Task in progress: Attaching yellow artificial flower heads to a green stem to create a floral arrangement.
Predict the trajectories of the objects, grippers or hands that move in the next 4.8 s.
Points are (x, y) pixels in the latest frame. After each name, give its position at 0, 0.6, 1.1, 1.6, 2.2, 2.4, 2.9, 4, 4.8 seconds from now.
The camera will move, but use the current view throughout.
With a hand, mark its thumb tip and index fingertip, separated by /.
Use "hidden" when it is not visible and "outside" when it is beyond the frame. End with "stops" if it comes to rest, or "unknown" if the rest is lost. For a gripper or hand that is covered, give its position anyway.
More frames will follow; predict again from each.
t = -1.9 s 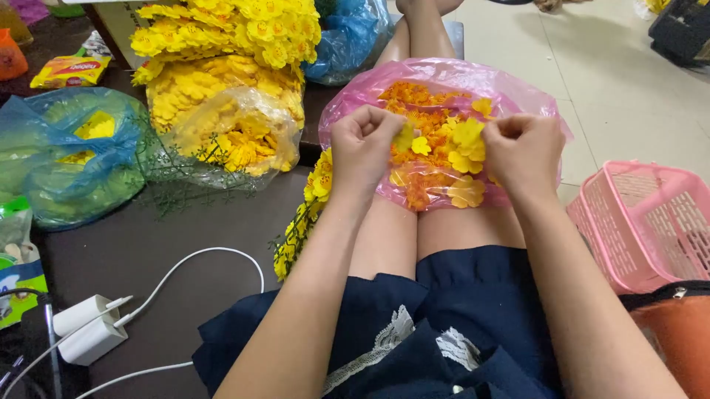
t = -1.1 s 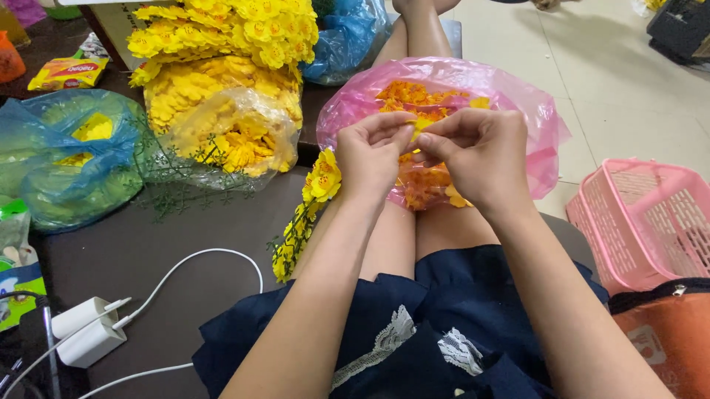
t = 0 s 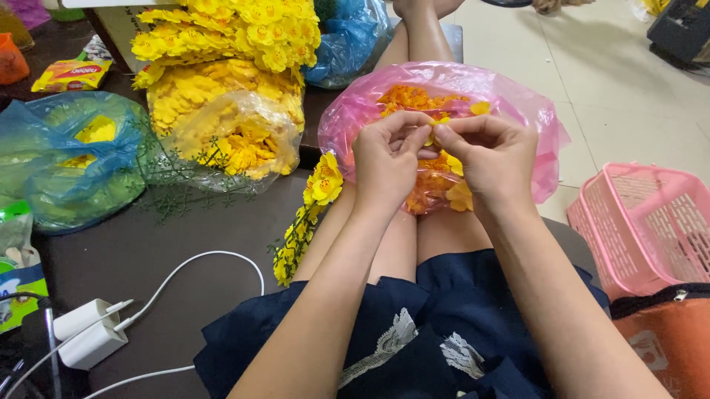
yellow layered flower head: (434, 130) (506, 130) (522, 125) (508, 114) (457, 113) (452, 116) (460, 112) (491, 130) (438, 119)
yellow fabric petal piece: hidden (479, 150) (484, 143) (469, 109) (432, 107) (432, 124) (436, 121) (408, 119) (429, 133)
left hand: (427, 124)/(435, 119) (482, 160)/(463, 150) (496, 150)/(470, 145) (463, 107)/(459, 110) (431, 116)/(428, 114) (427, 112)/(432, 120) (428, 119)/(434, 118) (402, 114)/(404, 108) (436, 137)/(438, 119)
right hand: (429, 124)/(440, 120) (507, 129)/(511, 129) (514, 126)/(523, 122) (483, 123)/(504, 103) (433, 125)/(454, 101) (435, 130)/(450, 105) (444, 128)/(463, 100) (472, 126)/(494, 114) (433, 136)/(444, 128)

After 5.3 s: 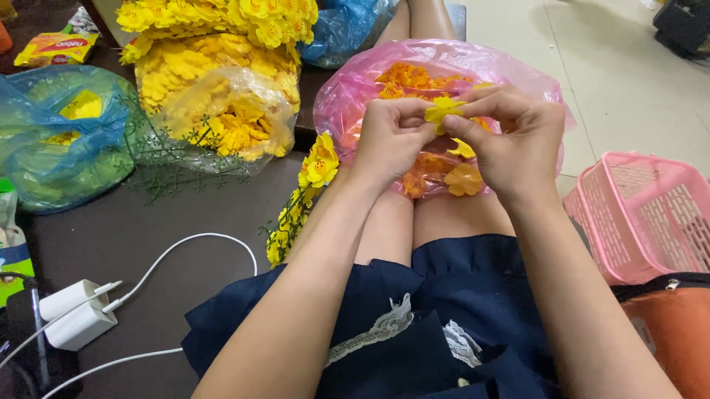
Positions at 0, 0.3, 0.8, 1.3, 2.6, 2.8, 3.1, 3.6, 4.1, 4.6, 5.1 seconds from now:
yellow layered flower head: (444, 111) (454, 108) (499, 100) (533, 101) (531, 103) (529, 108) (522, 104) (506, 92) (504, 93) (510, 94) (494, 95)
yellow fabric petal piece: hidden hidden (469, 145) (472, 141) (476, 140) (478, 140) (469, 99) (466, 95) (464, 98) (468, 99) (447, 104)
left hand: (449, 122)/(454, 109) (462, 123)/(463, 117) (462, 135)/(466, 108) (475, 153)/(463, 145) (477, 141)/(466, 145) (474, 139)/(469, 139) (450, 93)/(451, 100) (466, 96)/(467, 98) (458, 85)/(459, 97) (462, 92)/(460, 97) (478, 111)/(477, 111)
right hand: (443, 117)/(456, 111) (452, 110)/(468, 108) (495, 90)/(485, 99) (515, 93)/(510, 96) (516, 91)/(507, 98) (512, 97)/(504, 108) (486, 105)/(500, 102) (468, 99)/(490, 85) (464, 98)/(484, 84) (476, 95)/(493, 82) (465, 100)/(483, 84)

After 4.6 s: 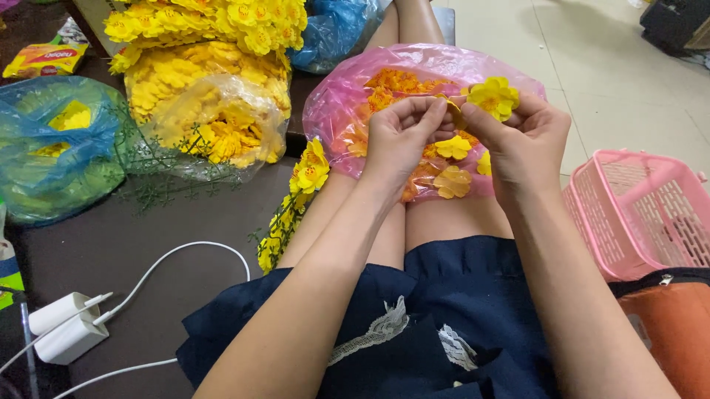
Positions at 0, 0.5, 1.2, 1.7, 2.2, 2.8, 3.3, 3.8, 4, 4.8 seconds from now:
yellow layered flower head: (493, 99) (477, 100) (495, 95) (494, 96) (487, 97) stops
yellow fabric petal piece: (451, 104) (431, 110) (443, 99) (441, 99) (441, 102) (440, 103) (438, 103) (443, 102) stops
left hand: (445, 98)/(444, 103) (462, 116)/(462, 116) (465, 103)/(462, 117) (465, 103)/(464, 118) (452, 102)/(455, 118) (454, 103)/(456, 120) (464, 103)/(460, 125) (451, 101)/(455, 121) (453, 105)/(456, 121) (460, 110)/(456, 121)

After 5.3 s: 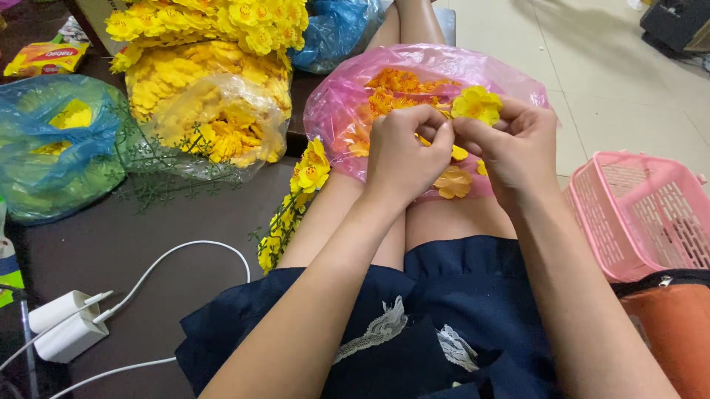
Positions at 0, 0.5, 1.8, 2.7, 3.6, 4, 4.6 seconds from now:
yellow layered flower head: (477, 106) (485, 110) (500, 87) (444, 113) (444, 131) (449, 120) (449, 121)
yellow fabric petal piece: (444, 109) (448, 123) (432, 112) (439, 114) (443, 128) (448, 121) (448, 122)
left hand: (449, 123)/(453, 129) (449, 128)/(453, 136) (424, 100)/(419, 95) (426, 102)/(427, 97) (435, 118)/(439, 117) (439, 112)/(445, 107) (434, 103)/(441, 111)
right hand: (455, 125)/(465, 112) (454, 122)/(468, 110) (492, 72)/(475, 88) (436, 120)/(446, 105) (453, 132)/(451, 134) (447, 117)/(463, 99) (440, 120)/(450, 105)

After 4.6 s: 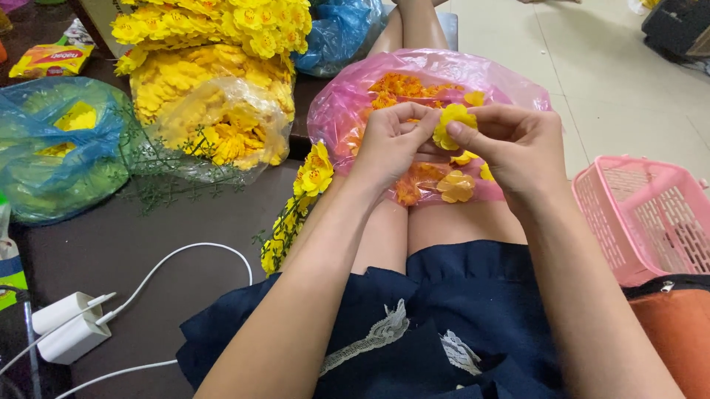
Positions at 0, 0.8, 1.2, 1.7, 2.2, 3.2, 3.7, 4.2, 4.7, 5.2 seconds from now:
green stem with yellow flowers: (298, 204) (298, 204) (300, 205) (298, 181) (335, 191) stops
yellow layered flower head: (454, 126) (414, 136) (405, 135) (392, 126) (372, 168) (359, 172) (366, 168) (366, 169) (357, 163) (340, 165)
left hand: (439, 109)/(446, 116) (279, 198)/(282, 206) (307, 211)/(309, 208) (300, 167)/(296, 173) (350, 164)/(346, 153) (359, 162)/(361, 150) (357, 163)/(363, 152) (362, 163)/(366, 156) (339, 161)/(347, 153) (315, 140)/(329, 145)
right hand: (444, 125)/(455, 111) (406, 136)/(408, 127) (396, 138)/(396, 127) (382, 142)/(382, 113) (365, 171)/(366, 157) (368, 173)/(366, 166) (366, 172)/(365, 163) (365, 175)/(369, 162) (385, 137)/(395, 127) (414, 113)/(407, 104)

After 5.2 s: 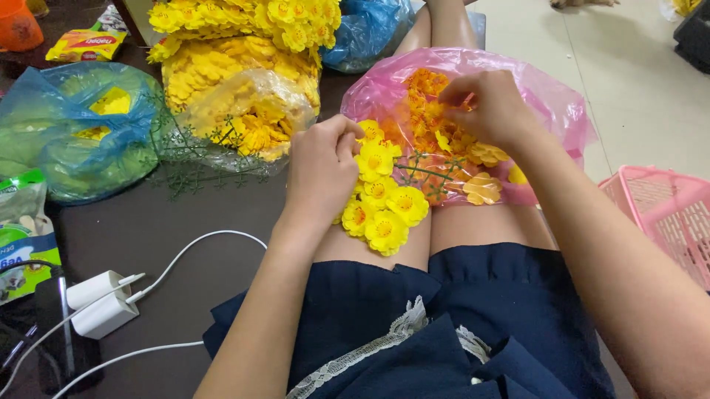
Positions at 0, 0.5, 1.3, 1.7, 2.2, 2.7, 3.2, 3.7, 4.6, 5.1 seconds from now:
yellow fabric petal piece: hidden hidden (471, 118) (479, 117) (468, 127) (468, 127) (471, 124) (469, 125) (474, 116) (481, 106)
left hand: (352, 134)/(364, 139) (444, 129)/(438, 111) (464, 112)/(460, 97) (473, 120)/(477, 112) (476, 103)/(470, 110) (476, 101)/(470, 111) (472, 111)/(469, 114) (460, 125)/(460, 136) (472, 106)/(458, 105) (468, 102)/(470, 96)
right hand: (447, 112)/(440, 103) (513, 95)/(517, 89) (494, 113)/(484, 114) (479, 123)/(484, 108) (475, 122)/(479, 106) (473, 124)/(476, 106) (473, 123)/(476, 111) (521, 112)/(514, 117) (509, 110)/(509, 93) (470, 120)/(479, 110)

